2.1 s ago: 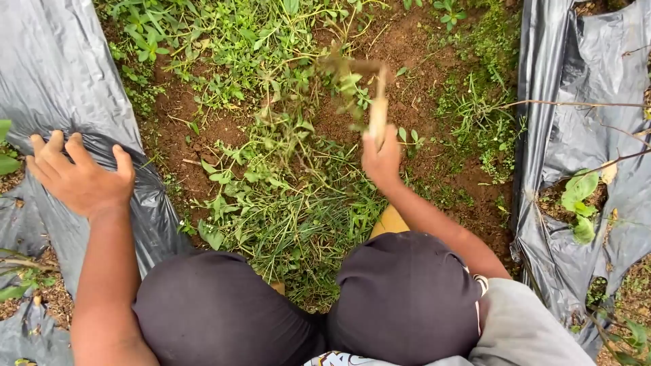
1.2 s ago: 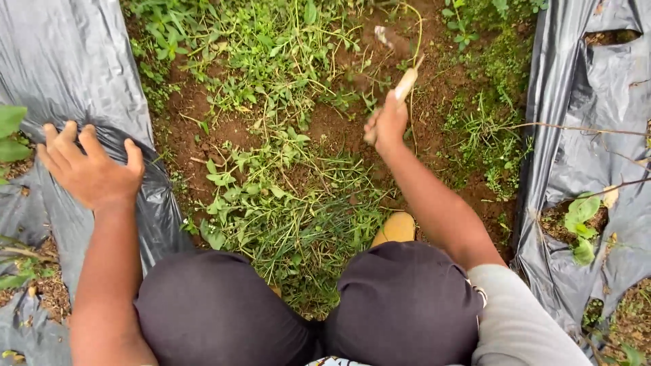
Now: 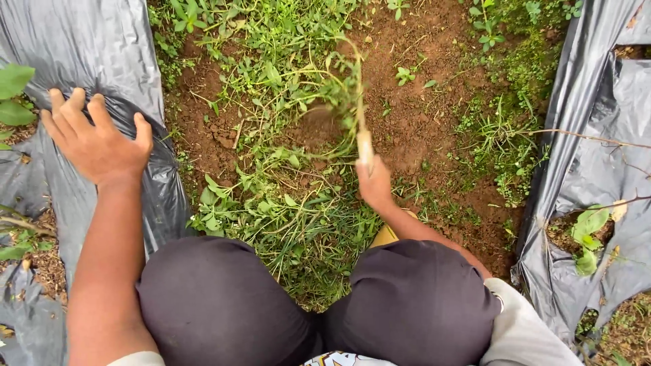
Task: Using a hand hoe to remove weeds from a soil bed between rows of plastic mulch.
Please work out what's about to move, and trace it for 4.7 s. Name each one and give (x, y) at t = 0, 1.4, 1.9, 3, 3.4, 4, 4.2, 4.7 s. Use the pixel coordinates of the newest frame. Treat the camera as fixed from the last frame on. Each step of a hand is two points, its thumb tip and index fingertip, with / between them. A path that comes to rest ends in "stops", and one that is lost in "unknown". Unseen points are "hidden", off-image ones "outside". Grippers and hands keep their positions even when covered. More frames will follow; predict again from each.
hand hoe with wooden handle: (363, 134) (361, 60) (376, 35) (382, 68) (317, 155) (333, 121) (359, 30) (300, 128)
right hand: (359, 162)/(359, 165) (357, 93)/(351, 103) (369, 71)/(358, 82) (376, 100)/(366, 112) (329, 175)/(336, 181) (343, 147)/(344, 154) (351, 60)/(342, 74) (314, 151)/(318, 152)

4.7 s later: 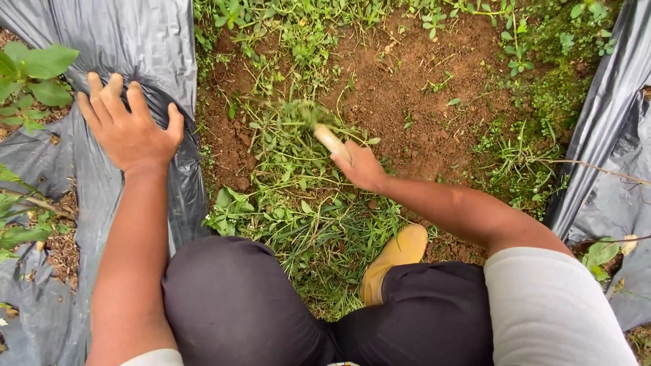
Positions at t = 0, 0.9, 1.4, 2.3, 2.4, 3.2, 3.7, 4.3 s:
hand hoe with wooden handle: (323, 133) (357, 82) (340, 69) (310, 162) (317, 130) (344, 17) (308, 132) (296, 153)
right hand: (335, 157)/(338, 158) (353, 108)/(349, 123) (347, 101)/(343, 118) (328, 184)/(330, 186) (337, 152)/(336, 162) (332, 43)/(322, 60) (320, 156)/(328, 166) (310, 174)/(317, 180)

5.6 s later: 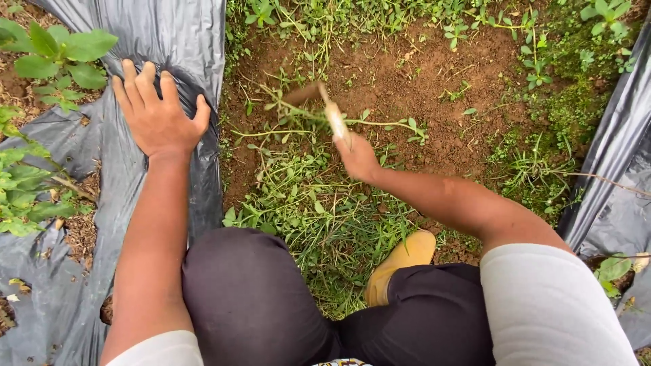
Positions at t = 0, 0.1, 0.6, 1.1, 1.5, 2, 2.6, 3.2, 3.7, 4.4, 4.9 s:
hand hoe with wooden handle: (332, 108) (356, 59) (350, 63) (288, 184) (350, 71) (368, 41) (392, 64) (430, 85) (431, 100) (406, 86) (382, 100)
right hand: (336, 139)/(336, 147) (347, 94)/(343, 103) (347, 97)/(344, 107) (311, 199)/(315, 200) (349, 103)/(344, 118) (362, 71)/(359, 83) (386, 98)/(386, 102) (419, 116)/(413, 122) (424, 129)/(420, 137) (398, 120)/(394, 123) (380, 132)/(377, 141)

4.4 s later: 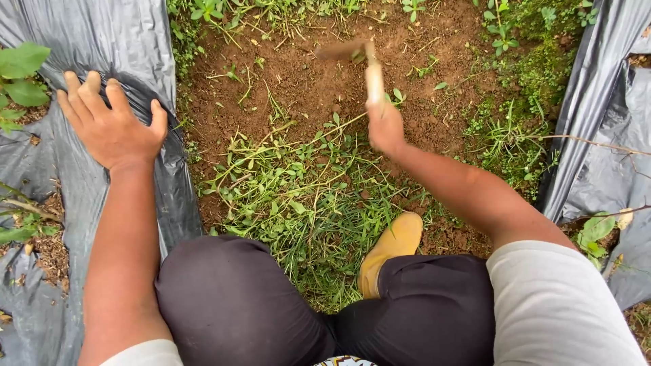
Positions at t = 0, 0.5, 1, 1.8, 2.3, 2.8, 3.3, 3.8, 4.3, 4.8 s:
hand hoe with wooden handle: (373, 68) (350, 85) (346, 38) (386, 62) (365, 35) outside (363, 35) (358, 9) (344, 128) (369, 147)
left hand: (151, 102)/(113, 87) (151, 100)/(113, 83) (152, 100)/(116, 86) (152, 101)/(116, 87) (154, 101)/(115, 85) (154, 101)/(116, 86) (155, 101)/(116, 84) (156, 103)/(116, 82) (161, 101)/(119, 78) (142, 70)/(104, 55)
right hand: (369, 104)/(366, 108) (353, 118)/(352, 128) (342, 84)/(347, 89) (376, 97)/(376, 103) (359, 72)/(359, 78) (369, 27)/(368, 35) (352, 72)/(351, 78) (344, 47)/(348, 57) (331, 154)/(333, 166) (349, 170)/(351, 171)

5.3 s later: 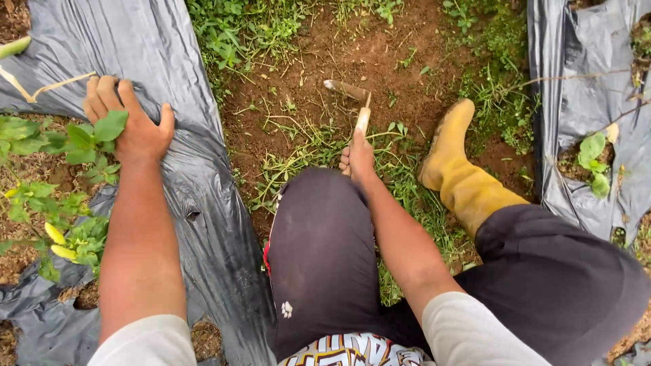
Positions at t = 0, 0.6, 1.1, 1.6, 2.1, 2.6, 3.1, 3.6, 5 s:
hand hoe with wooden handle: (364, 111) (280, 117) (248, 83) (263, 69) (278, 82) (305, 115) (314, 67) (307, 48) (304, 69)
left hand: (168, 102)/(127, 83) (173, 98)/(124, 76) (178, 98)/(126, 77) (177, 97)/(125, 77) (176, 98)/(126, 78) (181, 98)/(129, 76) (186, 99)/(123, 74) (182, 100)/(123, 73) (187, 96)/(128, 72)
right hand: (357, 130)/(352, 145) (282, 139)/(283, 153) (255, 107)/(252, 125) (261, 92)/(256, 109) (278, 110)/(269, 124) (304, 139)/(301, 153) (306, 90)/(298, 104) (299, 72)/(291, 85) (300, 93)/(294, 106)

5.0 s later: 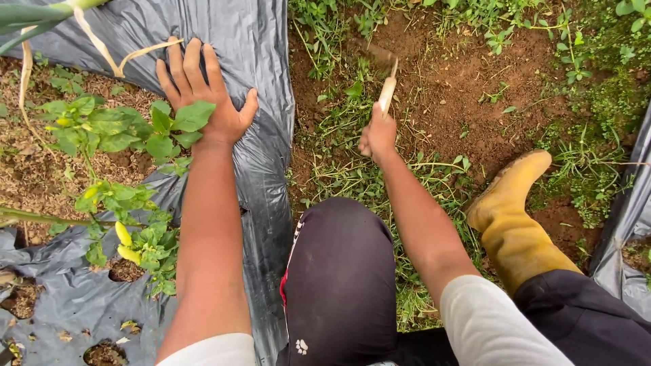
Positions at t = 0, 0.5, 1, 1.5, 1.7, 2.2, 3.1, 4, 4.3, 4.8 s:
hand hoe with wooden handle: (390, 81) (429, 26) (410, 61) (376, 66) (388, 20) (399, 56) (368, 64) (380, 49) (337, 30) outside
left hand: (261, 83)/(209, 46) (259, 89)/(210, 48) (260, 87)/(209, 47) (251, 90)/(207, 47) stops
right hand: (377, 106)/(366, 117) (409, 49)/(394, 60) (397, 87)/(382, 105) (368, 95)/(361, 109) (373, 47)/(364, 62) (382, 82)/(373, 94) (357, 90)/(346, 103) (371, 70)/(365, 86) (325, 58)/(315, 74) (341, 31)/(334, 45)

